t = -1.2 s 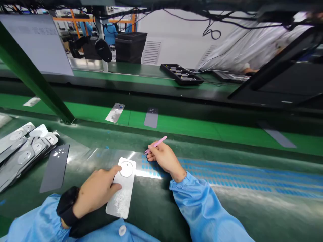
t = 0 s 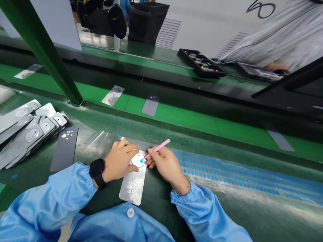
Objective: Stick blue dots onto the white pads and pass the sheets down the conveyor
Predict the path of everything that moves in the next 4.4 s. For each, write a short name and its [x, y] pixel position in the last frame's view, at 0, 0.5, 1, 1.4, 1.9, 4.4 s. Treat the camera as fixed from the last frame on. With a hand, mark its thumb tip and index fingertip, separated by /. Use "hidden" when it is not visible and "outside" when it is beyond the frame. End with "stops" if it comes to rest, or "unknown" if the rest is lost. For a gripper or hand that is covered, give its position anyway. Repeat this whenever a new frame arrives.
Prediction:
pink tweezers: [157, 149] [158, 148] [157, 149] [158, 149] [145, 165] [192, 127]
silver phone-back sheet with white pad: [134, 178] [134, 177] [134, 177] [135, 177] [135, 178] [132, 100]
blue dot sticker: [142, 161] [142, 160] [143, 160] [144, 160] [149, 92] [149, 92]
left hand: [138, 171]/[139, 154] [137, 171]/[139, 154] [136, 168]/[138, 156] [136, 169]/[140, 164] [136, 167]/[139, 161] unknown
right hand: [146, 148]/[148, 153] [146, 148]/[148, 153] [146, 149]/[147, 154] [147, 149]/[147, 154] [152, 165]/[144, 163] [184, 123]/[178, 128]

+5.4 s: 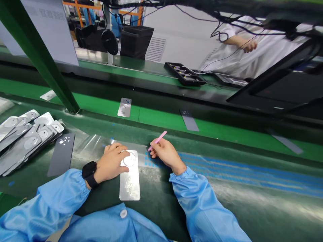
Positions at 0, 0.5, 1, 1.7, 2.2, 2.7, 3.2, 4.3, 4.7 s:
pink tweezers: [157, 141] [157, 144] [146, 145] [146, 145] [145, 146] [145, 146] [145, 145] [134, 172] [135, 172]
blue dot sticker: hidden [140, 157] [132, 158] [132, 158] [132, 158] [134, 158] [135, 158] hidden hidden
left hand: [126, 169]/[130, 157] [128, 171]/[131, 157] [128, 172]/[132, 159] [128, 171]/[131, 159] [128, 171]/[131, 160] [128, 171]/[132, 163] [127, 169]/[134, 163] [130, 169]/[131, 161] [129, 168]/[131, 161]
right hand: [148, 143]/[151, 146] [146, 145]/[149, 150] [136, 147]/[138, 152] [136, 147]/[138, 152] [138, 148]/[138, 152] [137, 149]/[138, 152] [137, 149]/[137, 152] [138, 170]/[133, 163] [139, 170]/[134, 164]

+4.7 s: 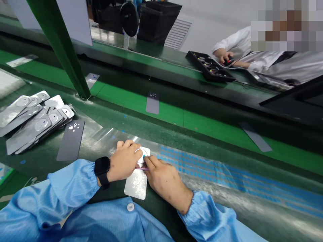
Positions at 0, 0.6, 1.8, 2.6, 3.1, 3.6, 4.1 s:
pink tweezers: [143, 168] [144, 164] [187, 113] [173, 144] [171, 145] [177, 146] [159, 141]
silver phone-back sheet with white pad: [137, 173] [137, 174] [102, 82] stops
silver phone-back sheet with white pad: hidden hidden hidden [136, 159] [136, 165] [137, 168] [137, 169]
blue dot sticker: hidden hidden hidden hidden [157, 156] [159, 158] [145, 154]
left hand: [136, 163]/[139, 157] [138, 166]/[140, 154] [141, 97]/[136, 94] [129, 164]/[131, 158] [135, 161]/[139, 147] [137, 164]/[141, 149] [137, 164]/[140, 151]
right hand: [147, 167]/[142, 160] [145, 166]/[143, 163] [178, 118]/[179, 119] [161, 145]/[164, 148] [160, 146]/[163, 150] [163, 145]/[165, 151] [149, 142]/[151, 147]

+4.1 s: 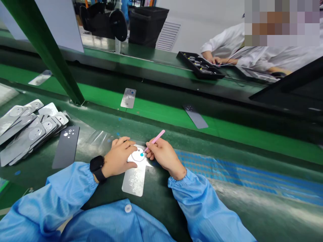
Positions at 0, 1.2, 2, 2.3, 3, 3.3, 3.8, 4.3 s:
pink tweezers: [154, 141] [154, 141] [166, 140] [141, 162] [141, 164] [141, 163] [142, 161] [147, 117]
silver phone-back sheet with white pad: [135, 171] [136, 170] [137, 170] [135, 172] [134, 172] [134, 172] [134, 172] [137, 134]
left hand: [135, 166]/[137, 153] [133, 165]/[138, 155] [134, 164]/[140, 157] [135, 164]/[138, 154] [136, 165]/[137, 154] [136, 165]/[137, 154] [135, 164]/[137, 153] [125, 138]/[123, 133]
right hand: [145, 143]/[147, 148] [146, 144]/[146, 147] [157, 141]/[155, 146] [144, 163]/[139, 157] [145, 164]/[141, 160] [144, 164]/[141, 162] [144, 162]/[140, 158] [138, 127]/[136, 123]

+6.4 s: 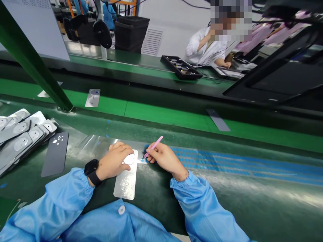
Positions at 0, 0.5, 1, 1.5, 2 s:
pink tweezers: [153, 147] [155, 145] [144, 143] stops
blue dot sticker: [142, 160] [142, 161] [133, 158] stops
right hand: [145, 150]/[147, 152] [145, 146]/[147, 153] [135, 146]/[137, 151] stops

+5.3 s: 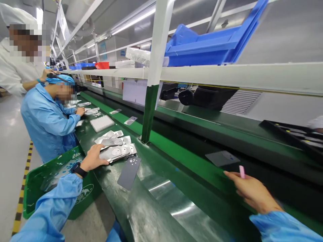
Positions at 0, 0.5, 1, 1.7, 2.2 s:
pink tweezers: hidden [242, 199] [285, 241] outside outside
silver phone-back sheet with white pad: [110, 154] [113, 150] [124, 156] outside outside
left hand: [106, 162]/[105, 149] [114, 158]/[109, 150] [126, 166]/[121, 156] [162, 235]/[170, 222] outside/[193, 231]

